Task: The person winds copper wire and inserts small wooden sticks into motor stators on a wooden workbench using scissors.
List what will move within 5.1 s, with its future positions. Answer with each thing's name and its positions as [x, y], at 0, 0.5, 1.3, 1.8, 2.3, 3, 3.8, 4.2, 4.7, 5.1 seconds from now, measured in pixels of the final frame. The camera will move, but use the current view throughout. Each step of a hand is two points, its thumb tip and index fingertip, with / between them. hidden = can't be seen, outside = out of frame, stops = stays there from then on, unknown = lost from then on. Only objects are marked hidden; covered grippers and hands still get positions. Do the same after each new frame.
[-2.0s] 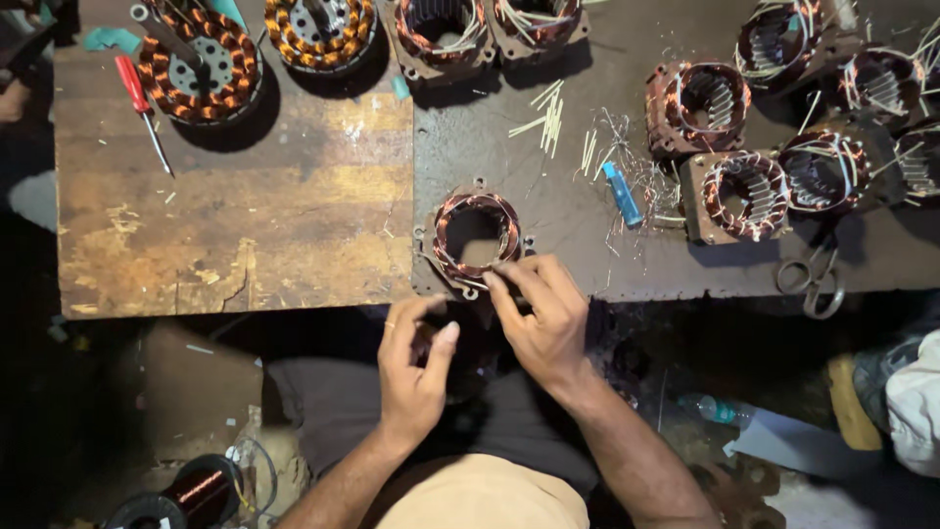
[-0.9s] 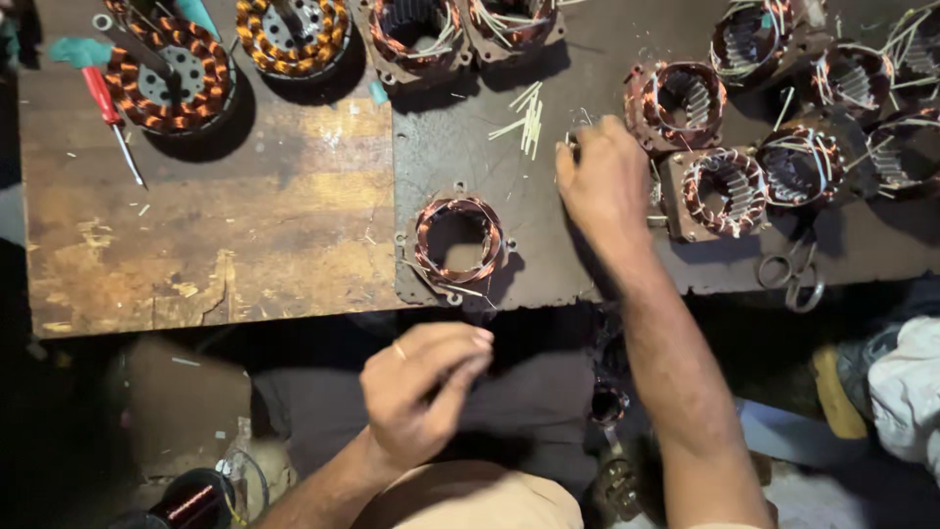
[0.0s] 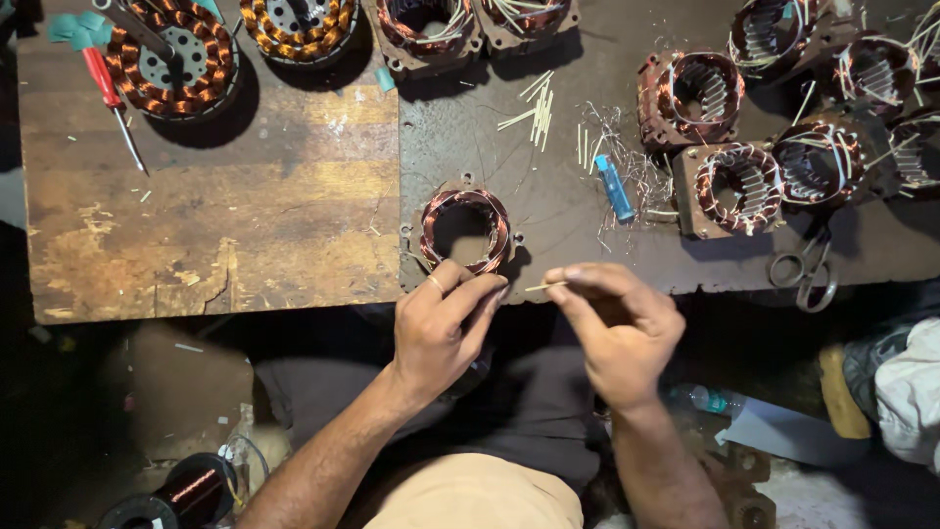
small cream stick-like sleeve: [542, 287] [532, 296] [536, 297] [521, 294] [506, 288] [508, 287] [510, 291] stops
left hand: [501, 293]/[499, 278] [501, 294]/[499, 279] [504, 298]/[499, 284] [500, 299]/[499, 279] [449, 310]/[443, 296] [487, 289]/[483, 275] [491, 297]/[486, 276] [491, 295]/[488, 276] [492, 298]/[495, 282] [489, 294]/[488, 276]
right hand: [560, 286]/[572, 271] [545, 300]/[561, 294] [546, 302]/[562, 295] [530, 298]/[543, 289] [513, 294]/[530, 272] [518, 294]/[542, 268] [521, 298]/[546, 274] stops

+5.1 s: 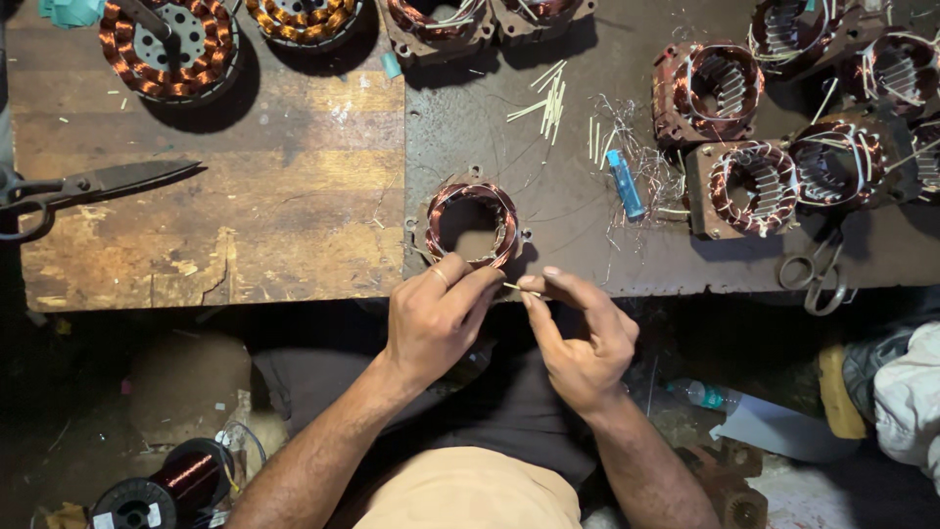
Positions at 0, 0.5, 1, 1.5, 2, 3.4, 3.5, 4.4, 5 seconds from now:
small cream stick-like sleeve: [520, 289] [514, 287] [511, 287] [503, 281] [476, 290] [491, 284] [492, 283] hidden hidden
left hand: [494, 287]/[495, 270] [494, 287]/[492, 270] [494, 291]/[494, 271] [484, 290]/[476, 272] [439, 297]/[426, 264] [498, 325]/[514, 309] [498, 324]/[512, 311] [491, 296]/[505, 272] [492, 294]/[506, 273]
right hand: [529, 296]/[551, 268] [522, 293]/[546, 264] [514, 296]/[527, 274] [572, 263]/[568, 244] [543, 228]/[537, 222] [526, 295]/[529, 274] [523, 293]/[525, 274] [527, 288]/[524, 293] [525, 289]/[529, 275]

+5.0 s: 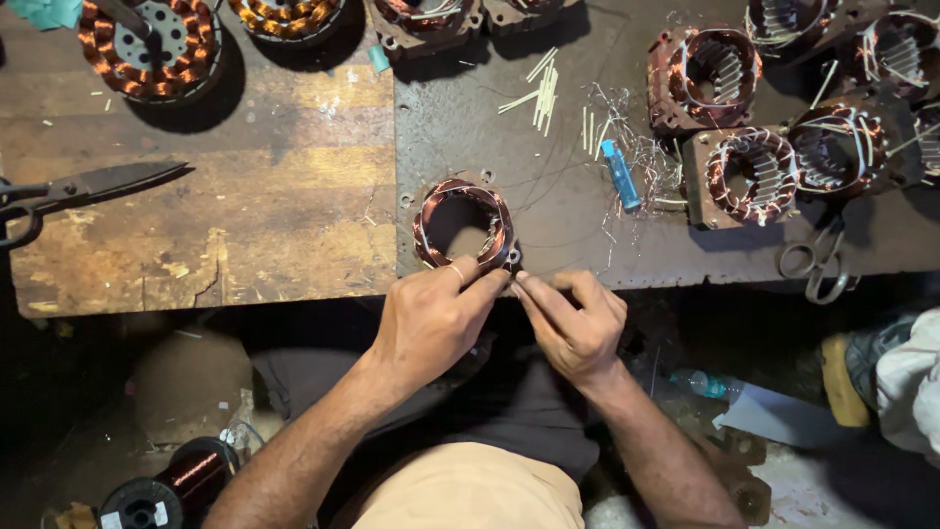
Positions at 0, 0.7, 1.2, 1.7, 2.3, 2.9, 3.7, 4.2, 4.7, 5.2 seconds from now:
right hand: [523, 285]/[526, 272] [519, 289]/[526, 277] [520, 301]/[530, 283] [533, 291]/[530, 285] [532, 286]/[516, 297] [526, 290]/[517, 294] [518, 300]/[525, 288] stops

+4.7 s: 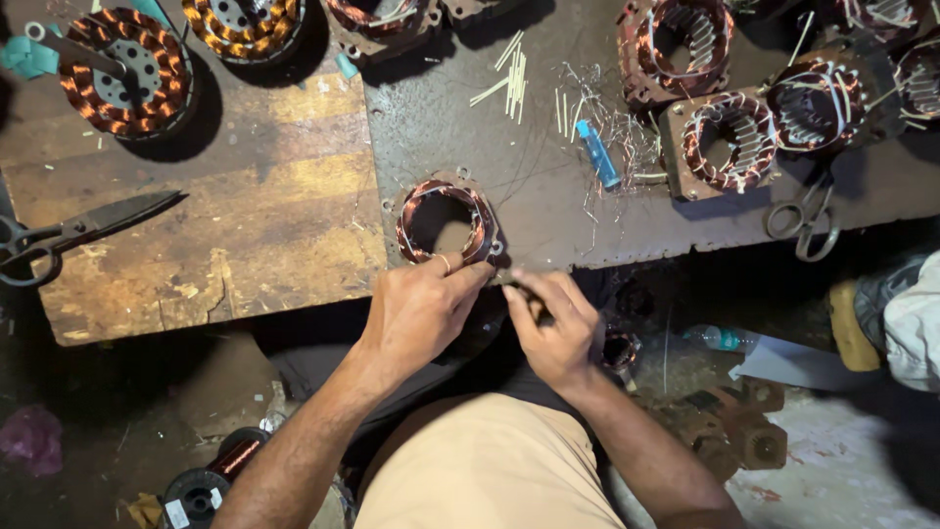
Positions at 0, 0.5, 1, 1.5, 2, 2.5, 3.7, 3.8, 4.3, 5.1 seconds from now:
right hand: [512, 284]/[518, 271] [517, 279]/[520, 268] [511, 285]/[504, 283] [519, 272]/[505, 280] [512, 274]/[502, 281] [506, 277]/[505, 276] [506, 274]/[500, 283] [516, 270]/[506, 276] [511, 279]/[503, 289] [508, 282]/[516, 269]

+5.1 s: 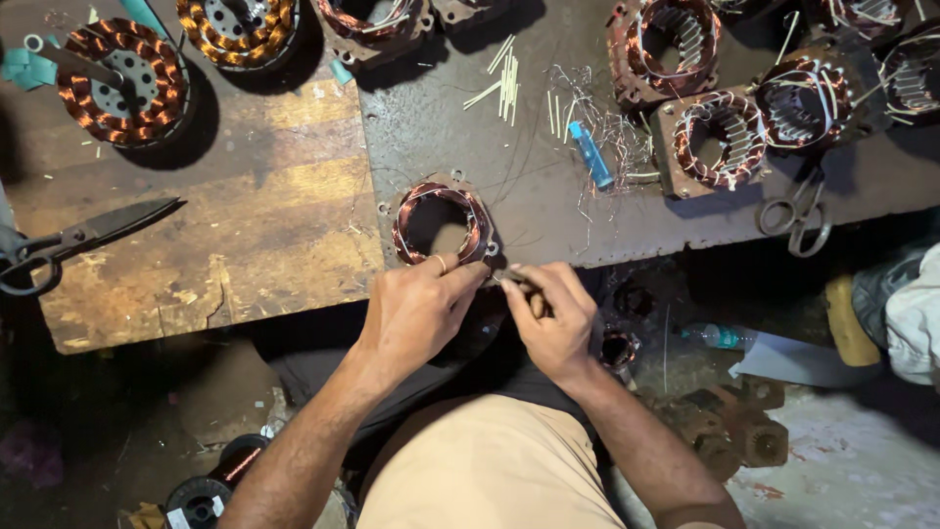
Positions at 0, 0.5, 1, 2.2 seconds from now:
right hand: [506, 283]/[514, 270] [519, 273]/[505, 292] [504, 281]/[500, 285] [557, 289]/[535, 301]

